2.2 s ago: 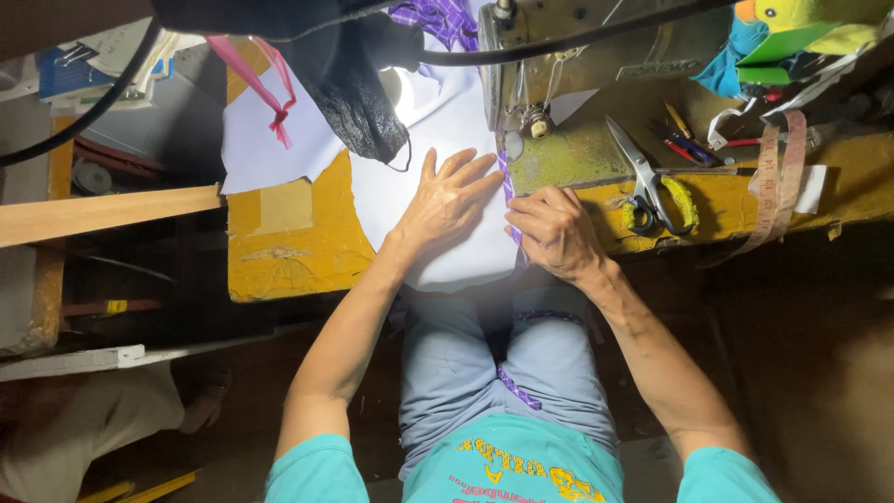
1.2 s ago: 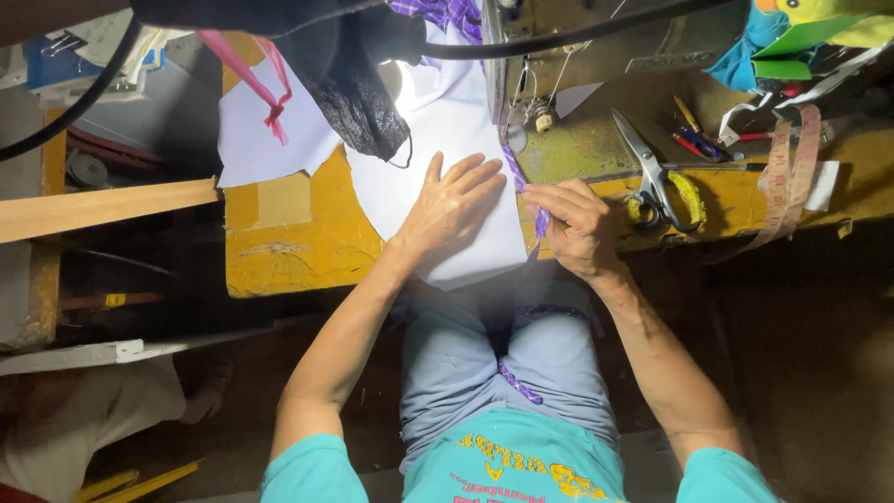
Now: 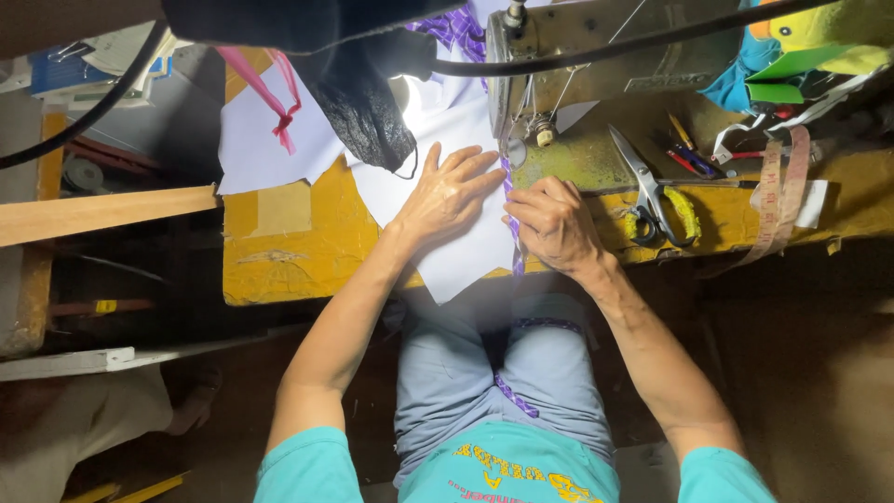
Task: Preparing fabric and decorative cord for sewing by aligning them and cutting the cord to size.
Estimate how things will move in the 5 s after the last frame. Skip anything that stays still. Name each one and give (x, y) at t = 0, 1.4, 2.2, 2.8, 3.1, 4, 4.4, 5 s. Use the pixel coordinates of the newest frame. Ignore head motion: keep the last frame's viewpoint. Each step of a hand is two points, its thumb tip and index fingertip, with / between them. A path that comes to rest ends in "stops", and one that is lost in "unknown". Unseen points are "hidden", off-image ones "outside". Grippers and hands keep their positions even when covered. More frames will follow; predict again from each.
white fabric piece with purple trim: (444, 142) (449, 141) (447, 137) (451, 140) (450, 136) (448, 122) stops
left hand: (481, 193)/(505, 176) (486, 209)/(508, 188) (488, 204)/(505, 188) (486, 212)/(505, 191) (483, 210)/(510, 191) (489, 198)/(504, 183) (493, 212)/(502, 200) (497, 208)/(511, 194)
right hand: (521, 214)/(505, 211) (518, 233)/(508, 226) (505, 214)/(502, 204) (512, 229)/(504, 220) (514, 232)/(505, 224) (509, 212)/(503, 203) (518, 204)/(509, 193) (517, 219)/(506, 212)

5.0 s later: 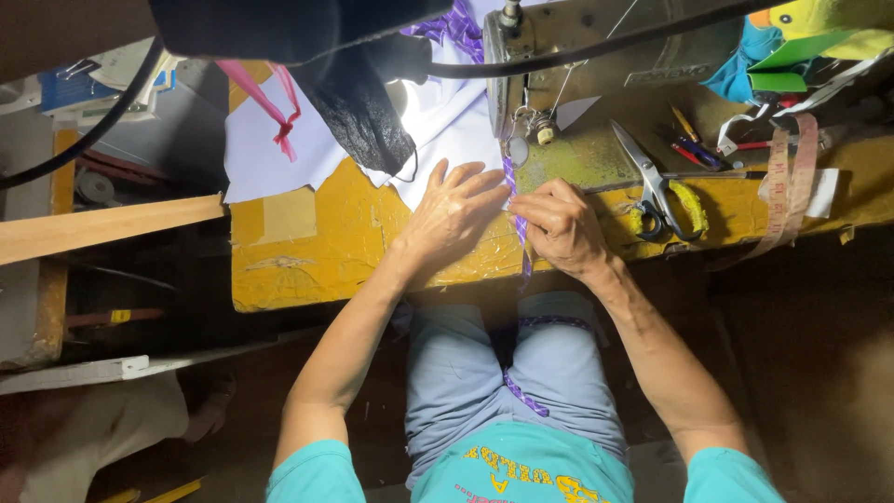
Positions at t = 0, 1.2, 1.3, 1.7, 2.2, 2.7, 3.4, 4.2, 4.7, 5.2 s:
white fabric piece with purple trim: (451, 126) (448, 119) (448, 119) (450, 117) (451, 111) (452, 103) (449, 104) (452, 104) (452, 99) (451, 93)
purple patterned cord: (518, 218) (537, 206) (536, 206) (523, 215) (518, 216) stops
left hand: (500, 207)/(513, 192) (497, 200)/(506, 189) (497, 200)/(506, 188) (498, 199)/(506, 188) (500, 196)/(512, 187) (492, 190)/(508, 174) (493, 192)/(506, 179) (495, 187)/(507, 178) (492, 192)/(509, 178) (494, 174)/(503, 167)
right hand: (520, 217)/(509, 210) (525, 193)/(517, 182) (524, 194)/(515, 182) (526, 207)/(510, 200) (522, 209)/(510, 201) (523, 200)/(506, 189) (526, 202)/(509, 198) (527, 204)/(514, 200) (534, 209)/(516, 201) (530, 199)/(512, 192)

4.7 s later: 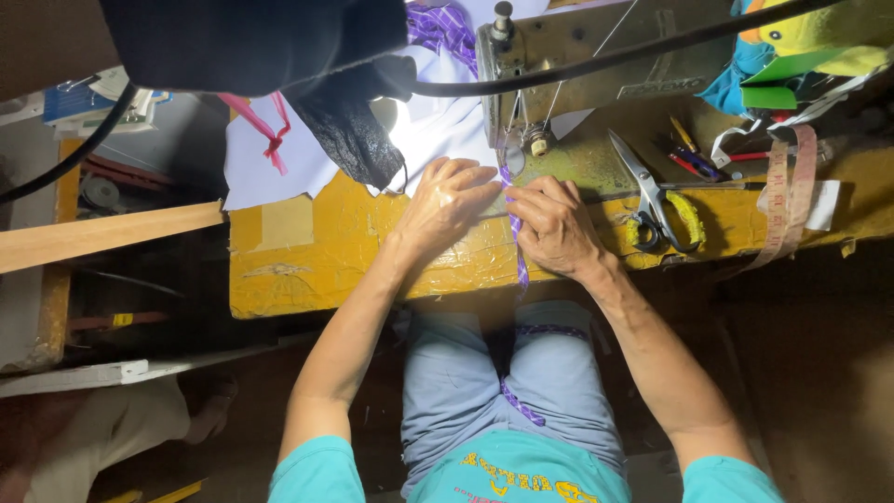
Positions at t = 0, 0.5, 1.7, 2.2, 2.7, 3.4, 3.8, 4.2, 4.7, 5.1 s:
white fabric piece with purple trim: (441, 117) (440, 112) (425, 132) (435, 124) (434, 137) stops
plain white fabric piece: (272, 159) (272, 159) (272, 159) (272, 159) (272, 159) (272, 159) (278, 158) (293, 193) (321, 224) (344, 228)
left hand: (486, 205)/(503, 191) (488, 188)/(497, 181) (436, 150)/(432, 127) (438, 105)/(425, 90) (406, 106)/(416, 77) (426, 123)/(423, 112) (392, 139)/(401, 134) (370, 233)/(374, 231) (436, 311)/(425, 279) (388, 286)/(375, 253)
right hand: (529, 222)/(512, 213) (525, 212)/(507, 204) (522, 211)/(502, 192) (522, 209)/(504, 191) (519, 216)/(502, 200) (518, 214)/(501, 195) (517, 215)/(504, 197) (521, 214)/(505, 196) (533, 222)/(522, 206) (479, 447)/(465, 419)

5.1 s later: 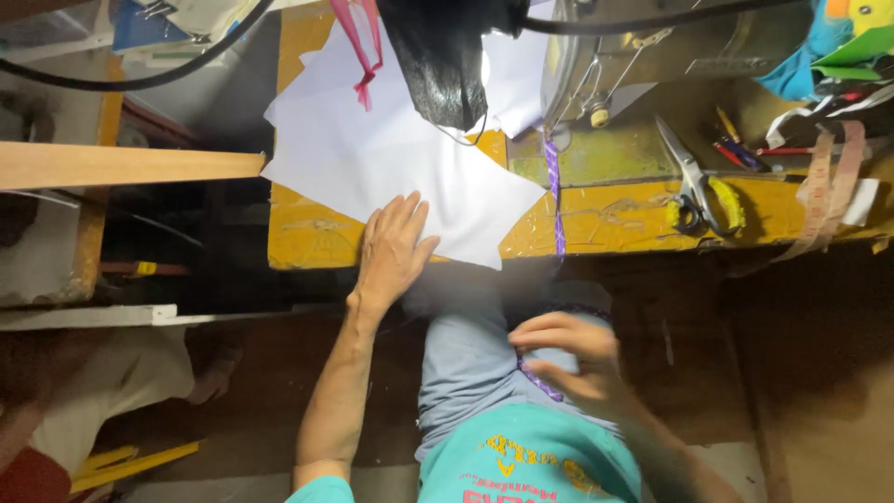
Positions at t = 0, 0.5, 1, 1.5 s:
plain white fabric piece: (405, 168) (410, 187) (459, 285) (531, 362)
left hand: (434, 235)/(425, 202) (435, 261)/(438, 222) (507, 341)/(513, 304) (521, 334)/(511, 321)
right hand: (540, 370)/(525, 346) (641, 374)/(609, 350) (526, 290)/(525, 288) (526, 356)/(527, 320)

